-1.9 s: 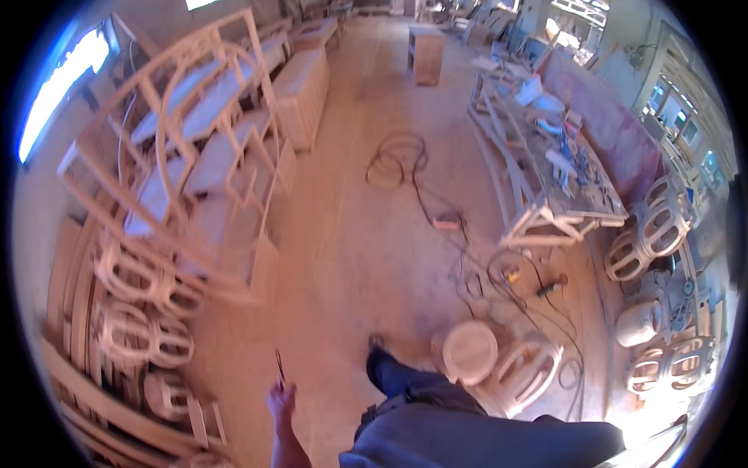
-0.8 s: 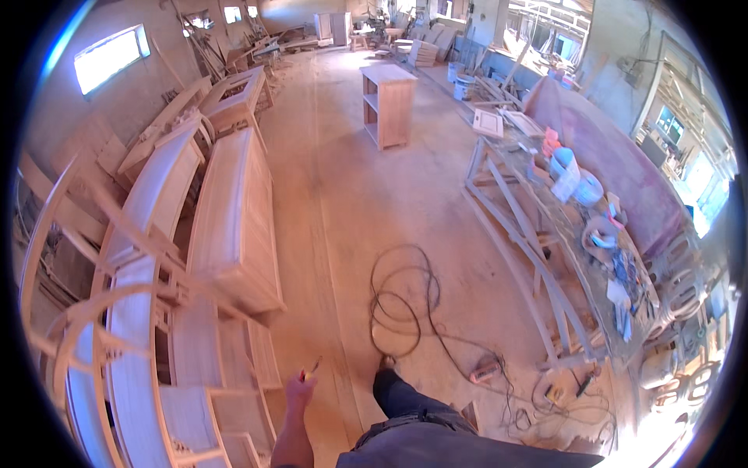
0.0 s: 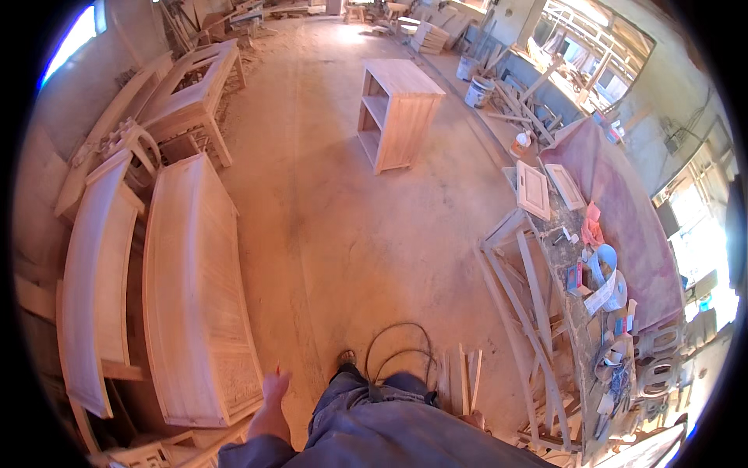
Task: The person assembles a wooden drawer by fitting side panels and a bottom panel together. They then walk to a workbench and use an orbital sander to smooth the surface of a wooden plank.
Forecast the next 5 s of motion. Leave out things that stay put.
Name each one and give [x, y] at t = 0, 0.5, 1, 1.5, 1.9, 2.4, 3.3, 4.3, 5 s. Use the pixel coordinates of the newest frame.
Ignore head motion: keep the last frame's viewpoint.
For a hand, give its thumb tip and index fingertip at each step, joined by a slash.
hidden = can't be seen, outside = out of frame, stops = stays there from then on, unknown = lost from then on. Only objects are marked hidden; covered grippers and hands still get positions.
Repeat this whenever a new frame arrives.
yellow tape measure: hidden [351, 164] [380, 83] [389, 74] [389, 74] [393, 71] stops
red pencil: [278, 371] [345, 160] [377, 80] [388, 72] [391, 74] [394, 73] [387, 69] stops
long wooden board: [444, 384] [425, 275] [447, 137] [426, 89] [424, 81] [420, 87] [422, 101] [458, 91] [451, 84]
long wooden board: [477, 380] [456, 290] [463, 131] [434, 95] [418, 87] [414, 93] [419, 89] stops
left hand: [283, 378]/[274, 381] [354, 165]/[347, 173] [384, 86]/[377, 94] [391, 76]/[385, 79] [391, 77]/[386, 76] [395, 75]/[391, 69] [378, 86]/[368, 91] [426, 83]/[423, 75] [421, 75]/[414, 76]
right hand: [451, 417]/[463, 416] [447, 313]/[455, 316] [463, 144]/[470, 141] [452, 90]/[447, 82] [438, 79]/[427, 71] [435, 85]/[423, 76] [469, 96]/[473, 91] [484, 92]/[483, 86] [482, 80]/[480, 75]

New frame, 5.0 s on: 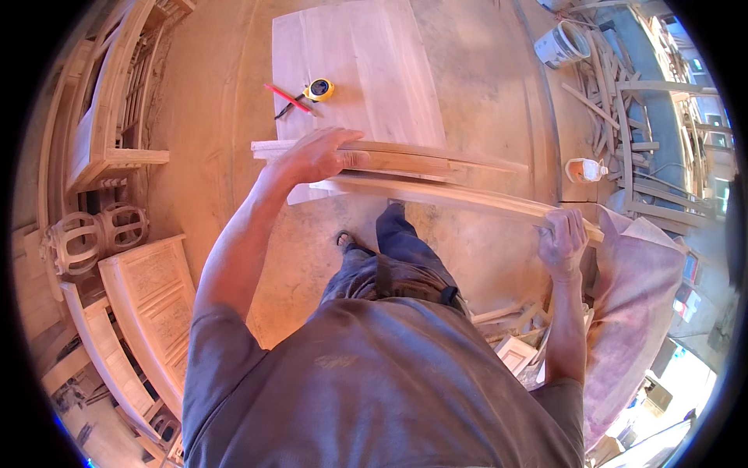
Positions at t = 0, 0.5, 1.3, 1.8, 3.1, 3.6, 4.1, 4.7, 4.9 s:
red pencil: [291, 99] [291, 99] [291, 99] [291, 99] [291, 99] [298, 86] [343, 91] stops
long wooden board: [456, 197] [528, 222] [457, 77] [438, 77] [432, 64] stops
long wooden board: [389, 151] [388, 147] [251, 32] [201, 52] [190, 71] [195, 100] [271, 43] [320, 95] [331, 93]
short wooden board: [374, 161] [351, 157] hidden hidden hidden hidden hidden [322, 113] [322, 118]
short wooden board: [374, 170] [357, 165] [273, 140] [227, 150] [238, 159] [252, 175] [296, 119] [340, 114] [344, 113]
left hand: [366, 165]/[359, 134] [381, 162]/[385, 137] [261, 124]/[248, 125] [206, 134]/[199, 135] [213, 140]/[209, 144] [223, 152]/[219, 154] [290, 95]/[275, 106] [306, 89]/[303, 97] [314, 99]/[308, 101]
right hand: [548, 225]/[551, 218] [606, 272]/[610, 270] [472, 133]/[481, 131] [452, 136]/[458, 126] [376, 113]/[388, 81] [327, 104]/[319, 93] [286, 179]/[309, 136] [328, 176]/[360, 142] [331, 177]/[358, 144]

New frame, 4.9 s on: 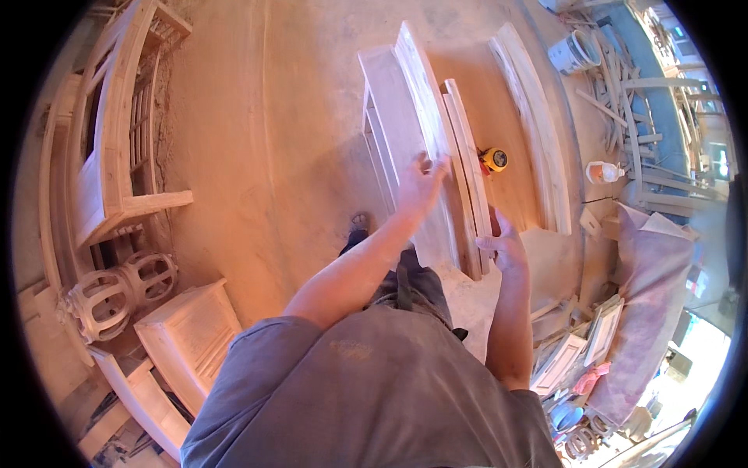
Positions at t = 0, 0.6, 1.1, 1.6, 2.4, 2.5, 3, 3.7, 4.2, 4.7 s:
long wooden board: [430, 140] [401, 158] [399, 168] [408, 150] [393, 124] [393, 120] [400, 151] [396, 144] [393, 157] [389, 163]
short wooden board: [462, 185] [466, 179] [465, 168] [459, 162] [459, 162] [459, 162] [454, 165] [449, 152] [503, 213] [552, 321]
short wooden board: [472, 175] [486, 121] [479, 83] [448, 150] stops
left hand: [444, 161]/[419, 154] [396, 179]/[395, 176] [376, 171]/[380, 174] [391, 165]/[397, 174] [421, 151]/[398, 140] [418, 150]/[397, 142] [415, 151]/[395, 144] [418, 148]/[393, 143] [410, 147]/[394, 143] [407, 138]/[404, 137]
right hand: [476, 243]/[481, 204] [494, 226]/[500, 205] [490, 209]/[492, 193] [431, 244]/[443, 220] [417, 237]/[429, 218] [415, 237]/[428, 216] [473, 225]/[506, 203] [444, 216]/[480, 179] [500, 282]/[490, 239] [534, 313]/[523, 301]

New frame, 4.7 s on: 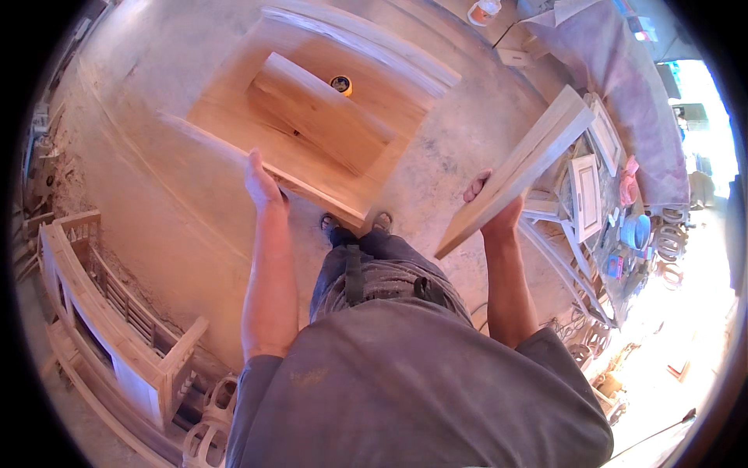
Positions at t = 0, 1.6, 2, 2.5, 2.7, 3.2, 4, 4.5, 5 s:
short wooden board: [517, 170] [415, 162] [402, 149] [401, 148] [402, 150] [413, 151] [413, 152] [413, 151] [396, 153]
left hand: [255, 148]/[262, 146] [254, 152]/[262, 151] [255, 153]/[263, 150] [256, 153]/[263, 150] [256, 153]/[264, 149] [265, 164]/[263, 161] [272, 176]/[266, 169] [299, 174]/[297, 170] [325, 210]/[328, 201]
right hand: [498, 176]/[478, 174] [427, 164]/[394, 169] [403, 167]/[389, 164] [377, 168]/[382, 161] [374, 184]/[392, 158] [390, 183]/[407, 157] [389, 177]/[402, 154] [390, 170]/[407, 157] [441, 113]/[444, 93]

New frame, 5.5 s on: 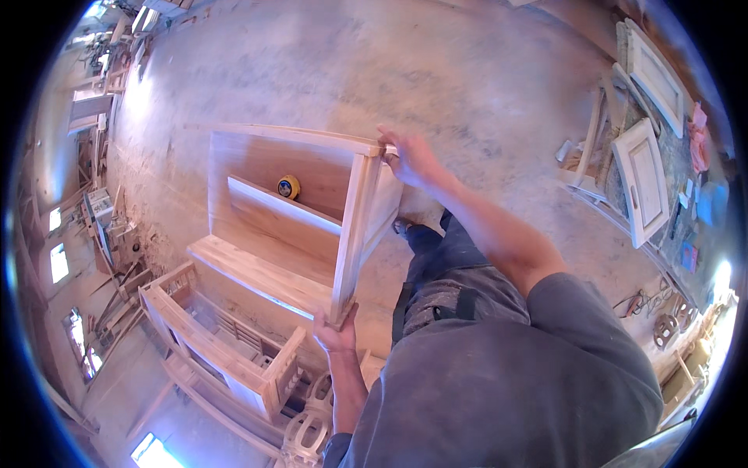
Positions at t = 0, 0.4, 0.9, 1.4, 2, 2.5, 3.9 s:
long wooden board: [286, 137] [285, 137] [296, 131] [321, 103] [292, 72] [292, 66] [278, 113]
long wooden board: [259, 277] [261, 279] [266, 279] [269, 280] [288, 284] [280, 281] [265, 279]
short wooden board: [353, 234] [353, 234] [362, 227] [371, 217] [396, 163] [396, 154] [342, 246]
left hand: [315, 310]/[327, 296] [316, 312]/[328, 297] [323, 316]/[329, 301] [336, 309]/[339, 295] [340, 305]/[343, 287] [342, 304]/[341, 287] [289, 295]/[296, 273]
right hand: [388, 155]/[380, 132] [389, 155]/[375, 143] [391, 147]/[380, 139] [401, 125]/[396, 122] [402, 101]/[388, 96] [395, 99]/[381, 97] [341, 135]/[327, 129]

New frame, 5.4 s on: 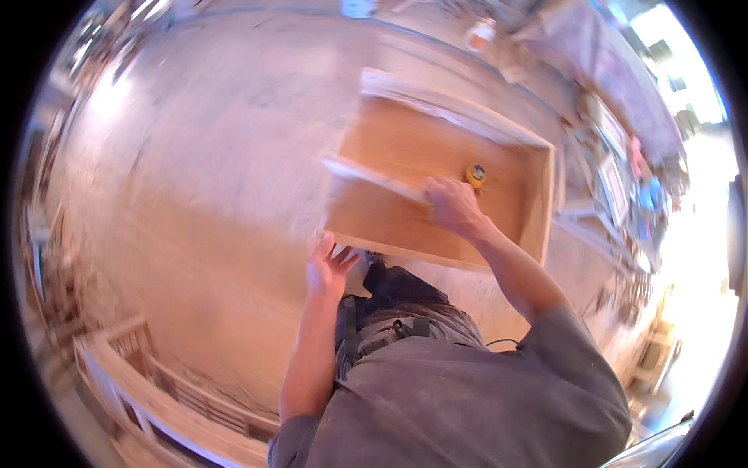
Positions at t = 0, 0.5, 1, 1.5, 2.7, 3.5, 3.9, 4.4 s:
long wooden board: [427, 249] [427, 258] [414, 257] [416, 254] [394, 250] [378, 255] [387, 256] [386, 247]
short wooden board: [392, 201] [371, 204] [374, 180] [355, 154] [355, 158] [366, 162] stops
left hand: [325, 238]/[329, 230] [336, 243]/[337, 235] [340, 245]/[340, 227] [344, 244]/[340, 225] [350, 242]/[326, 232] [340, 234]/[316, 247] [342, 238]/[319, 241] [345, 241]/[319, 240]
right hand: [434, 204]/[432, 196] [401, 230]/[389, 192] [375, 204]/[366, 180] [344, 160]/[341, 141] [346, 138]/[357, 120] [388, 82]/[372, 77] [386, 82]/[372, 81] [379, 86]/[364, 87]

